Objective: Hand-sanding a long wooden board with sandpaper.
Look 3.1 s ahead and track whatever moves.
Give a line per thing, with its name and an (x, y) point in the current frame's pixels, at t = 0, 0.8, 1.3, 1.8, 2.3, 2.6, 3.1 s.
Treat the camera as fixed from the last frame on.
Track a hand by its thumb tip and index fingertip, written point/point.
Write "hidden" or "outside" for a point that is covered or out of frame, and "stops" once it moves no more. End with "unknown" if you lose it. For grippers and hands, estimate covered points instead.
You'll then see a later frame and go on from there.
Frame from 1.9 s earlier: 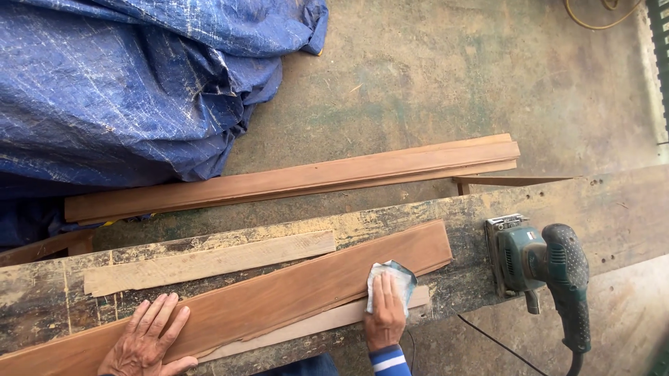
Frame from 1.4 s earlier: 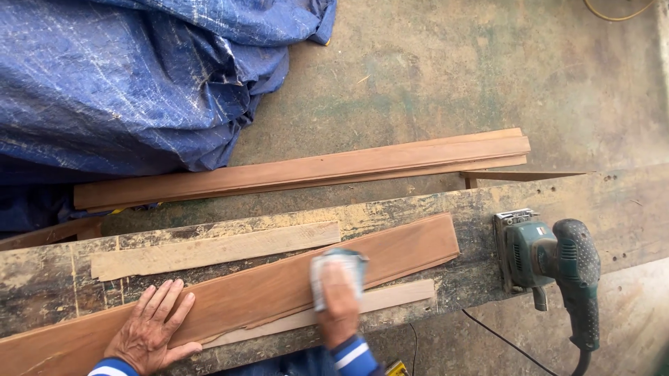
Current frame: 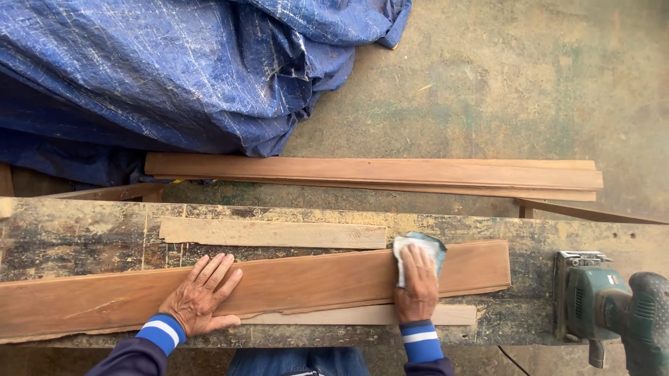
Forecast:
long reddish wooden board: (267, 286) (280, 280) (284, 276) (279, 275) (276, 269) (263, 276) (246, 278)
folded blue-white sandpaper: (419, 256) (342, 281) (413, 267) (458, 265) (485, 264) (341, 279) (299, 277)
left hand: (239, 321)/(239, 269) (240, 315)/(240, 264) (242, 313)/(242, 261) (242, 308)/(241, 257) (240, 308)/(240, 256) (238, 309)/(239, 258) (229, 309)/(232, 258)
right hand: (394, 271)/(390, 250) (354, 288)/(350, 267) (400, 280)/(404, 261) (440, 276)/(441, 256) (468, 280)/(469, 257) (349, 298)/(341, 273) (311, 293)/(304, 267)

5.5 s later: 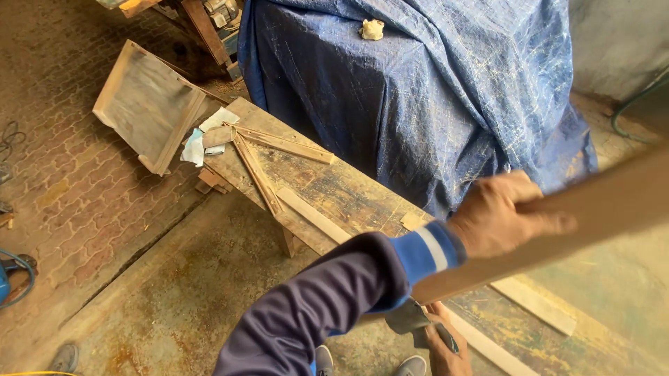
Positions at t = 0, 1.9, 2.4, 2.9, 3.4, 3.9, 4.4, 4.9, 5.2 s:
long reddish wooden board: (554, 225) (330, 224) (282, 216) (301, 216) (322, 223) (303, 216) (306, 208) (318, 219) (314, 220)
folded blue-white sandpaper: (410, 319) hidden hidden (324, 222) (315, 212) (241, 173) (251, 180) (330, 216) (241, 178)
left hand: (578, 228)/(535, 225) (387, 273)/(380, 276) (227, 199)/(223, 199) stops

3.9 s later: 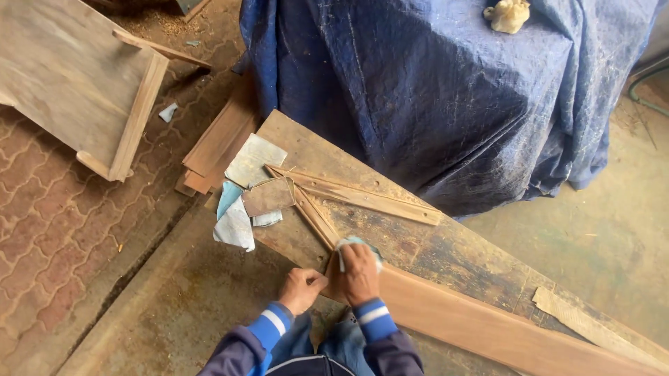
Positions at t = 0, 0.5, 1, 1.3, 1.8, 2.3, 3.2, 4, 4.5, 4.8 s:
long reddish wooden board: (486, 329) (501, 327) (521, 342) (498, 331) (528, 347) (524, 351) (505, 344) (514, 344) (487, 339) (481, 339)
folded blue-white sandpaper: (358, 252) (368, 257) (481, 301) (349, 252) (488, 306) (566, 367) (370, 294) (482, 355) (384, 325) (328, 308)
left hand: (327, 281)/(323, 282) (330, 283)/(325, 284) (330, 283)/(325, 284) (327, 280)/(323, 280) (317, 279)/(312, 278) stops
right hand: (351, 266)/(347, 251) (363, 272)/(359, 255) (467, 312)/(466, 294) (338, 264)/(337, 251) (475, 316)/(477, 297) (542, 367)/(549, 351) (382, 324)/(376, 291) (458, 359)/(461, 336) (371, 341)/(365, 323) (316, 318)/(313, 306)

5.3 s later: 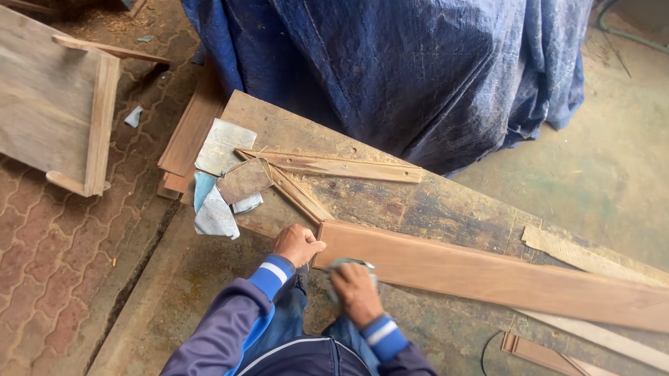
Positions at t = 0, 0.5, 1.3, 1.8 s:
long reddish wooden board: (491, 279) (509, 267) (497, 266) (491, 264)
folded blue-white sandpaper: (351, 274) (438, 273) stops
left hand: (323, 245)/(314, 247) (311, 235)/(302, 236) stops
right hand: (345, 286)/(338, 275) (431, 291)/(420, 280) stops

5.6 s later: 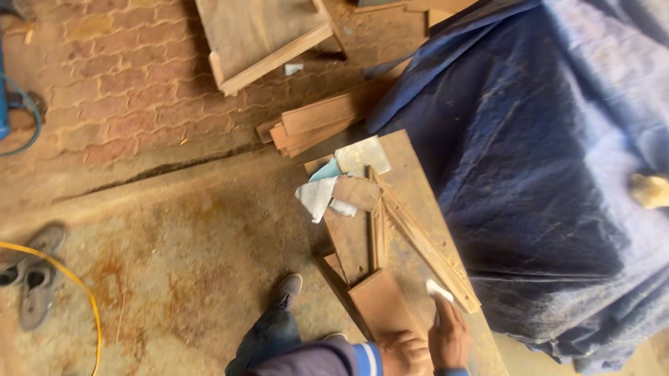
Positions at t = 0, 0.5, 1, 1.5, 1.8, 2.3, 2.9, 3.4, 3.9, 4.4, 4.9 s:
long reddish wooden board: (385, 313) (429, 351) outside outside outside outside outside outside stops
folded blue-white sandpaper: (439, 291) (381, 262) (381, 272) (378, 286) outside outside outside outside outside outside outside
left hand: (412, 368)/(416, 366) (351, 278)/(349, 284) (346, 290)/(350, 289) (345, 285)/(345, 286) (343, 285)/(345, 282) (361, 313)/(378, 303) (384, 343)/(406, 326) (384, 346)/(407, 326) (388, 353)/(409, 332) stops
right hand: (436, 308)/(431, 292) (365, 275)/(367, 261) (356, 288)/(370, 269) (368, 310)/(383, 293) outside/(443, 374) outside outside outside outside outside outside

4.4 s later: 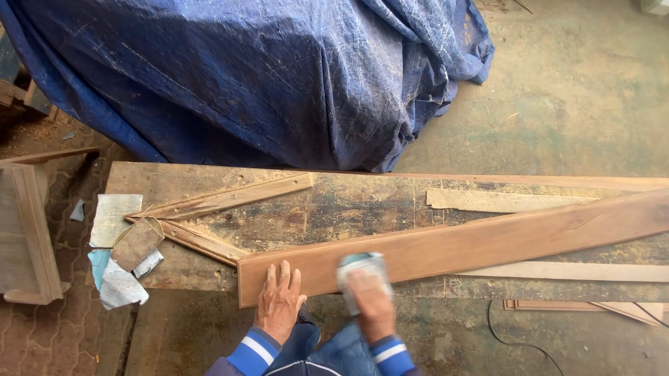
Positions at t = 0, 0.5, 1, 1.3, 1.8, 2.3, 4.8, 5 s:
long reddish wooden board: (455, 248) (454, 246) (467, 242) (475, 241) (486, 238) (482, 241) (454, 262) (454, 262)
folded blue-white sandpaper: (363, 276) (373, 279) (366, 265) (558, 222) (541, 211) (556, 219) hidden (526, 257)
brown sanding pad with rubber band: (137, 243) (137, 243) (137, 243) (137, 243) (137, 243) (137, 243) hidden (196, 215)
left hand: (303, 298)/(296, 268) (302, 296)/(295, 264) (309, 294)/(294, 268) (322, 290)/(307, 262) (373, 282)/(358, 248) (371, 282)/(355, 249) (138, 245)/(133, 237) (215, 230)/(209, 207)
right hand: (372, 296)/(357, 274) (379, 295)/(368, 280) (377, 286)/(366, 265) (535, 226)/(535, 216) (511, 226)/(513, 209) (521, 229)/(525, 217) unknown

